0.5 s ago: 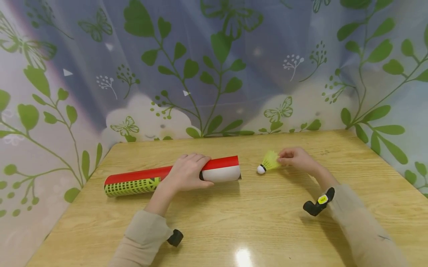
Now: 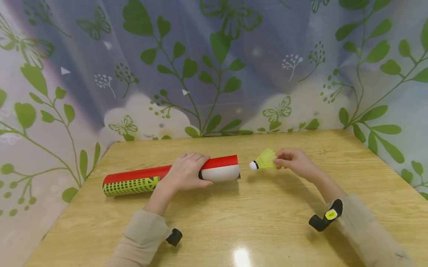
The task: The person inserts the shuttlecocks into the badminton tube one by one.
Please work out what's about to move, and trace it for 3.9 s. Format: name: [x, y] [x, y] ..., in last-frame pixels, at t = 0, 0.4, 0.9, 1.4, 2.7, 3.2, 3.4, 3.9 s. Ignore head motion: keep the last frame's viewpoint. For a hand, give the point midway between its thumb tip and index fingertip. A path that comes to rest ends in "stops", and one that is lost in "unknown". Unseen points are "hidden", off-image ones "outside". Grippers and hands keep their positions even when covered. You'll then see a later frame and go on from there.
red badminton tube: [171, 177] [171, 176] [171, 176] [171, 175] [170, 175] [171, 175] [170, 175] [160, 168]
yellow shuttlecock: [263, 160] [257, 160] [246, 160] [241, 160] hidden hidden hidden hidden
left hand: [211, 169] [211, 168] [211, 168] [210, 166] [210, 167] [210, 166] [210, 166] [200, 163]
right hand: [270, 159] [264, 160] [252, 165] [245, 167] [236, 170] [237, 170] [238, 169] [248, 162]

